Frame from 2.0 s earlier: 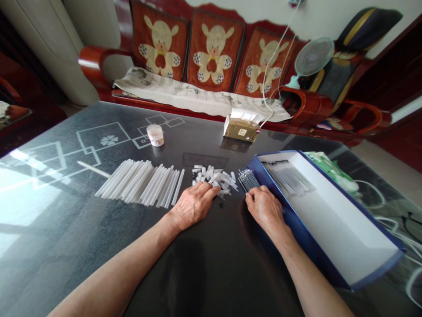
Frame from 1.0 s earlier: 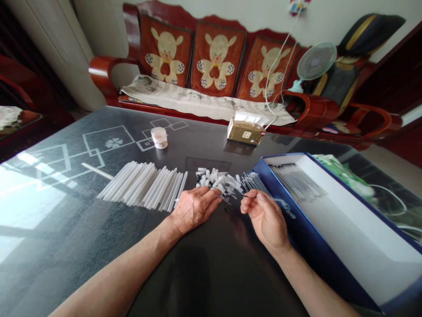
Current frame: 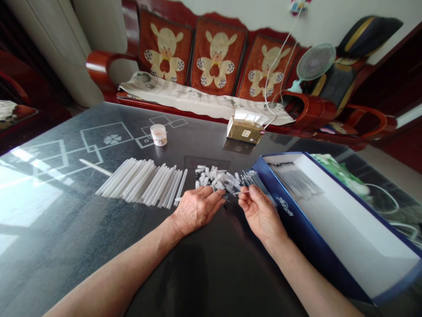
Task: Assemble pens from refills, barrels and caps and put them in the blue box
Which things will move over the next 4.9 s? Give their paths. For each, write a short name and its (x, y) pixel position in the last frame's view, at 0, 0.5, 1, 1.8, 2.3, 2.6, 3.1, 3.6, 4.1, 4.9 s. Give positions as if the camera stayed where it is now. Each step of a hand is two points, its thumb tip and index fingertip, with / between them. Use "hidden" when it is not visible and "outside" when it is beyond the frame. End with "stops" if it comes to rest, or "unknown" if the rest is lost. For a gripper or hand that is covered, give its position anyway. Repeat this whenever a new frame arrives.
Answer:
left hand: (222, 202)/(223, 192) (217, 200)/(225, 187) (218, 200)/(223, 193) (221, 205)/(226, 198) (222, 203)/(225, 198) (222, 204)/(226, 200) (224, 206)/(226, 202) stops
right hand: (250, 188)/(249, 188) (233, 201)/(228, 200) (230, 202)/(228, 198) (230, 202)/(228, 197) (230, 202)/(227, 198) (232, 204)/(229, 202) (233, 207)/(232, 204) (234, 207)/(231, 206) (234, 206)/(232, 208) (232, 206)/(230, 212)

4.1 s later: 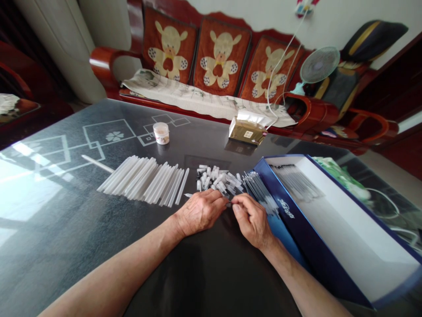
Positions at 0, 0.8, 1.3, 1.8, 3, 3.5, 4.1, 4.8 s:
translucent pen barrel: (207, 200) (208, 199) (221, 185) (215, 188) (214, 196) (213, 198) stops
small dark pen end plug: (230, 203) (230, 206) (238, 197) (219, 215) hidden hidden hidden hidden
translucent pen cap: hidden hidden hidden hidden (241, 188) (237, 193) (230, 196) (230, 200)
left hand: (226, 207)/(228, 205) (225, 207)/(227, 205) (223, 197)/(220, 198) (221, 186)/(222, 179) (222, 198)/(225, 189) (223, 202)/(227, 192) (224, 202)/(220, 201) (219, 201)/(221, 199)
right hand: (236, 206)/(233, 208) (234, 207)/(231, 212) (242, 199)/(237, 204) (225, 212)/(222, 221) (242, 194)/(240, 185) (240, 194)/(241, 190) (237, 196)/(233, 192) (235, 197)/(232, 196)

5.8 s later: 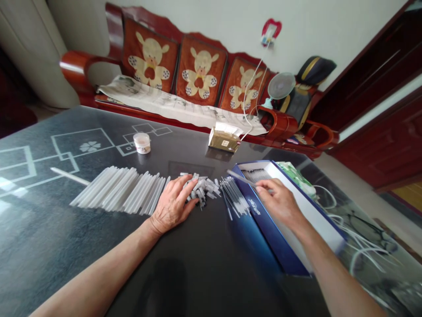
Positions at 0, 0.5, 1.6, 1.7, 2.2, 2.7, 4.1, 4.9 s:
translucent pen barrel: (247, 181) (258, 184) hidden hidden hidden hidden hidden hidden
translucent pen cap: (233, 173) (251, 179) hidden hidden hidden hidden hidden hidden
translucent pen barrel: (164, 189) (164, 189) (167, 192) (170, 186) (191, 193) (188, 197) (178, 204) (179, 203)
thin ink refill: hidden hidden hidden hidden hidden (232, 190) (212, 200) (207, 197)
left hand: (195, 199)/(198, 181) (190, 195)/(194, 188) (168, 193)/(171, 194) (171, 191)/(175, 191) (196, 198)/(194, 197) (193, 202)/(205, 192) (200, 205)/(198, 205) (194, 201)/(202, 192)
right hand: (259, 187)/(255, 186) (265, 187)/(262, 189) (219, 202)/(213, 198) (224, 200)/(219, 196) (225, 201)/(228, 204) (231, 195)/(230, 191) (220, 199)/(220, 198) (215, 201)/(211, 197)

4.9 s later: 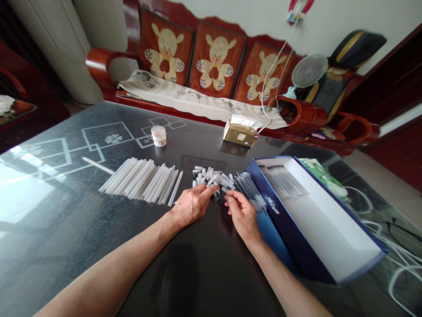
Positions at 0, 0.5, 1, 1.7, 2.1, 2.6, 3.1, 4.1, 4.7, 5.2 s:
translucent pen barrel: (196, 196) (195, 196) (196, 196) (196, 197) (197, 193) (198, 196) (198, 196) (198, 196) (210, 188) (202, 182)
small dark pen end plug: hidden (220, 201) (218, 199) (218, 194) (217, 194) (219, 197) (218, 198) (219, 197) (213, 201) (208, 204)
left hand: (209, 195)/(218, 187) (207, 192)/(214, 184) (208, 194)/(216, 186) (213, 198)/(216, 194) (213, 197)/(216, 192) (216, 200)/(219, 195) (216, 201)/(218, 196) (215, 201)/(217, 196) (215, 196)/(217, 189) (205, 176)/(206, 176)
right hand: (230, 196)/(227, 192) (224, 198)/(221, 197) (223, 198)/(220, 199) (222, 196)/(219, 194) (221, 197)/(219, 194) (222, 195)/(222, 203) (222, 195)/(223, 205) (222, 197)/(222, 206) (228, 191)/(226, 200) (210, 205)/(210, 210)

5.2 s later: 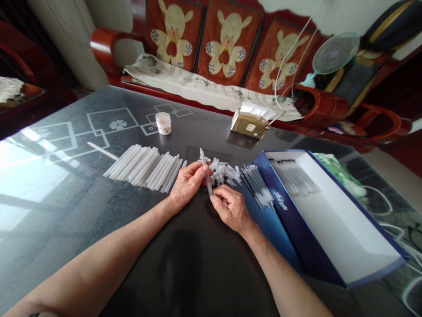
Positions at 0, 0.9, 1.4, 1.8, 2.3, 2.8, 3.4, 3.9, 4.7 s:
translucent pen barrel: (206, 173) (207, 174) (209, 177) (210, 183) (212, 187) stops
translucent pen cap: hidden hidden (230, 181) (232, 176) (236, 177) (233, 179) (228, 182) (224, 187) (223, 187)
left hand: (210, 166)/(211, 167) (213, 174)/(213, 183) (216, 177)/(219, 179) (218, 189)/(226, 177) (217, 190)/(225, 178) (217, 190)/(225, 179) (218, 189)/(220, 186) (218, 191)/(216, 192) (214, 189)/(218, 186)
right hand: (214, 196)/(214, 201) (247, 183)/(246, 184) (232, 184)/(229, 182) (237, 180)/(234, 177) (240, 177)/(238, 171) (236, 179)/(236, 175) (231, 183)/(231, 178) (230, 188)/(226, 185) (228, 186)/(226, 185)

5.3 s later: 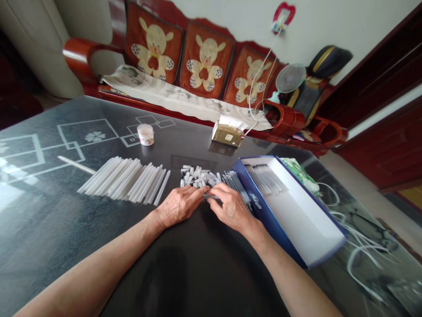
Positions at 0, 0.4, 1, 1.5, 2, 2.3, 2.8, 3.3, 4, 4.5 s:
translucent pen barrel: (203, 195) (223, 192) (265, 179) hidden hidden hidden hidden hidden hidden hidden
translucent pen barrel: (162, 188) (162, 188) (162, 188) (163, 183) (183, 187) (189, 188) (186, 186) (185, 184) (186, 187) (185, 189)
thin ink refill: hidden hidden hidden hidden hidden (231, 186) (231, 192) (235, 178) (220, 184) (212, 183)
left hand: (202, 200)/(208, 188) (205, 202)/(211, 183) (186, 184)/(187, 183) (167, 182)/(169, 183) (178, 179)/(186, 177) (183, 185)/(190, 178) (192, 189)/(197, 184) (192, 186)/(196, 178) (195, 192)/(201, 183) (196, 191)/(198, 184)
right hand: (211, 199)/(206, 198) (237, 195)/(230, 194) (270, 183)/(268, 186) (257, 169)/(253, 167) (233, 185)/(229, 185) (228, 188)/(229, 193) (229, 179)/(228, 178) (235, 175)/(228, 177) (215, 184)/(207, 180) (221, 180)/(219, 180)

